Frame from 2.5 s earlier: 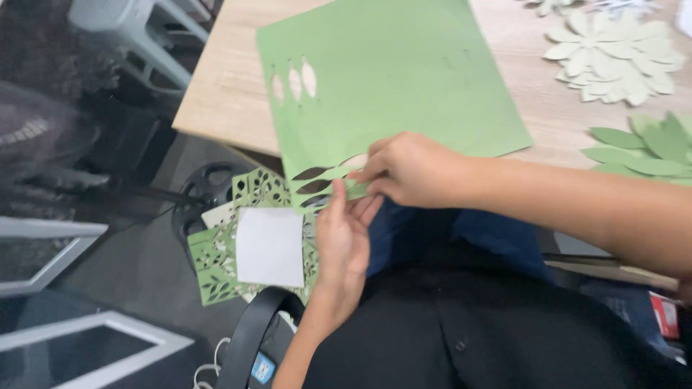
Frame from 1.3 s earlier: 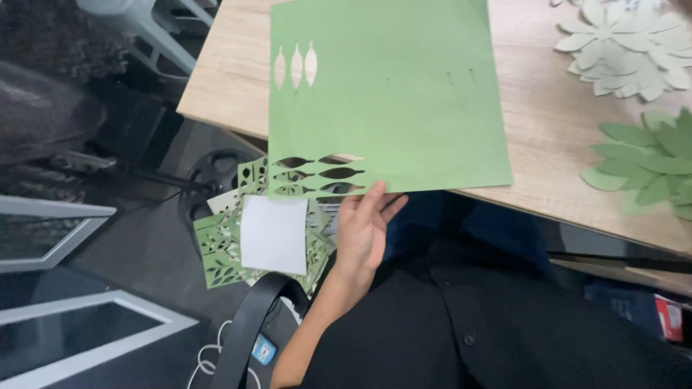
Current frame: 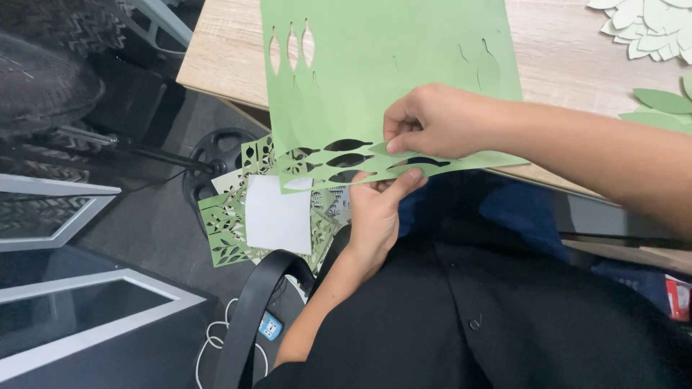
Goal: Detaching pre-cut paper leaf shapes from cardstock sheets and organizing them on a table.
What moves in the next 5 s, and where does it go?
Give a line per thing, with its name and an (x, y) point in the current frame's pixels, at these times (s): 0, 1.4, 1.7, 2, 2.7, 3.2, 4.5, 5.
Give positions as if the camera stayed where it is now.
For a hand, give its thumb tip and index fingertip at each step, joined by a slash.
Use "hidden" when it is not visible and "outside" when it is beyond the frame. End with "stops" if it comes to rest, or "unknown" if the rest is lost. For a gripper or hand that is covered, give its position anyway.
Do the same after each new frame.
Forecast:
green pre-cut cardstock sheet: (387, 76) (393, 77) (392, 79) (384, 79) (383, 79) (386, 71) (387, 79) (372, 80)
bunch of green paper leaves: (395, 149) (439, 103) (430, 123) (445, 128) (391, 140) hidden outside outside
left hand: (420, 172)/(407, 156) (378, 166)/(380, 165) (437, 176)/(427, 155) (427, 174)/(422, 156) (383, 166)/(366, 169) (370, 171)/(364, 163) (373, 171)/(368, 159) (360, 174)/(361, 165)
right hand: (394, 146)/(394, 149) (430, 113)/(437, 105) (425, 139)/(430, 128) (442, 144)/(441, 135) (395, 138)/(388, 160) (369, 136)/(385, 147) outside outside

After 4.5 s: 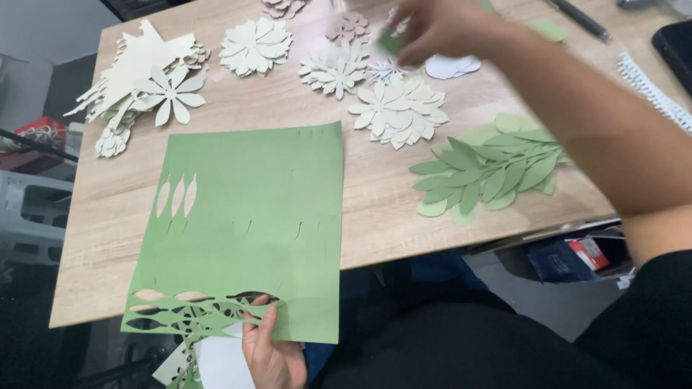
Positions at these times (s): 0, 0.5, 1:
bunch of green paper leaves: (391, 41) (479, 5) (479, 5)
left hand: (271, 309)/(263, 299) (267, 312)/(267, 301) (278, 321)/(278, 301)
right hand: (397, 66)/(388, 34) outside outside

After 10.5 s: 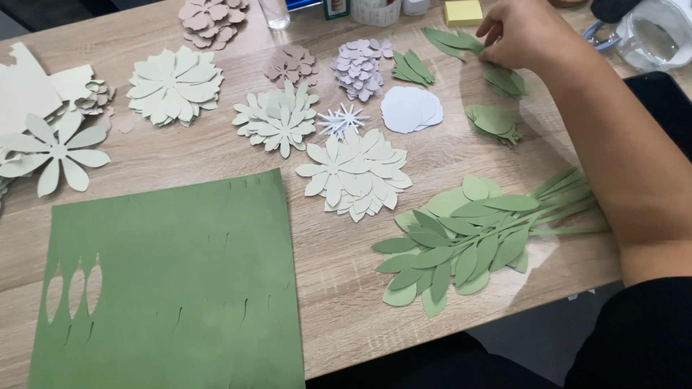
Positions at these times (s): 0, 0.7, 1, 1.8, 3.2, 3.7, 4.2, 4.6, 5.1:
green pre-cut cardstock sheet: hidden (196, 295) (183, 320) (161, 354) (154, 370) (142, 361) (132, 386) outside (128, 378)
bunch of green paper leaves: (451, 42) hidden hidden hidden (429, 81) (429, 81) hidden hidden hidden

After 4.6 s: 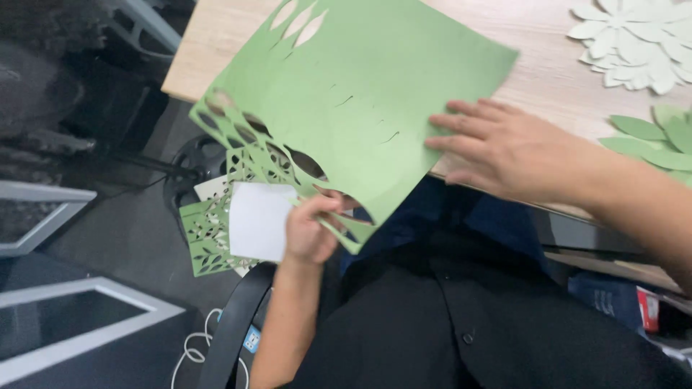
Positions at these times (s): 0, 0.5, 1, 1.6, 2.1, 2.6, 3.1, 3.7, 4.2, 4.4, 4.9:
green pre-cut cardstock sheet: (351, 108) (389, 76) (405, 72) (401, 71) (392, 82) (394, 78) (405, 98) (408, 104) (401, 114) (403, 114) (407, 113)
bunch of green paper leaves: hidden hidden (344, 139) (362, 121) (343, 148) (350, 106) (349, 139) (346, 130) (348, 123) (338, 127) (327, 120)
left hand: (335, 203)/(335, 210) (322, 161)/(324, 158) (329, 147)/(326, 138) (330, 146)/(324, 142) (328, 153)/(314, 157) (333, 157)/(336, 157) (316, 154)/(324, 156) (312, 151)/(325, 159) (326, 140)/(314, 148) (330, 141)/(316, 154) (331, 148)/(314, 163)
right hand: (449, 183)/(425, 144) (379, 190)/(380, 173) (325, 142)/(322, 126) (343, 128)/(322, 108) (341, 155)/(335, 142) (336, 106)/(341, 105) (342, 145)/(325, 132) (341, 133)/(339, 134) (335, 122)/(331, 123) (336, 129)/(322, 120) (337, 128)/(332, 132)

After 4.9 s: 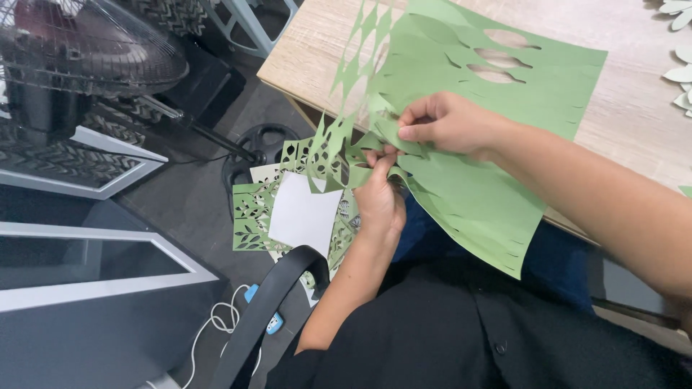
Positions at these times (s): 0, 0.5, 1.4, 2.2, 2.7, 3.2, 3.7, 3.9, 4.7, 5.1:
green pre-cut cardstock sheet: (474, 132) (465, 131) (472, 154) (450, 144) (428, 144) (438, 144) (467, 153) (460, 154) (469, 178) (478, 179)
bunch of green paper leaves: (391, 128) (411, 113) (411, 131) outside outside outside hidden hidden hidden hidden
left hand: (393, 154)/(375, 164) (390, 142)/(388, 142) (391, 139)/(398, 146) (376, 156)/(385, 172) (358, 154)/(370, 146) (370, 154)/(379, 145) (383, 163)/(390, 151) (367, 170)/(382, 150) (401, 181)/(394, 156) (420, 193)/(405, 165)
right hand: (404, 135)/(398, 138) (412, 117)/(413, 123) (397, 136)/(397, 132) unknown

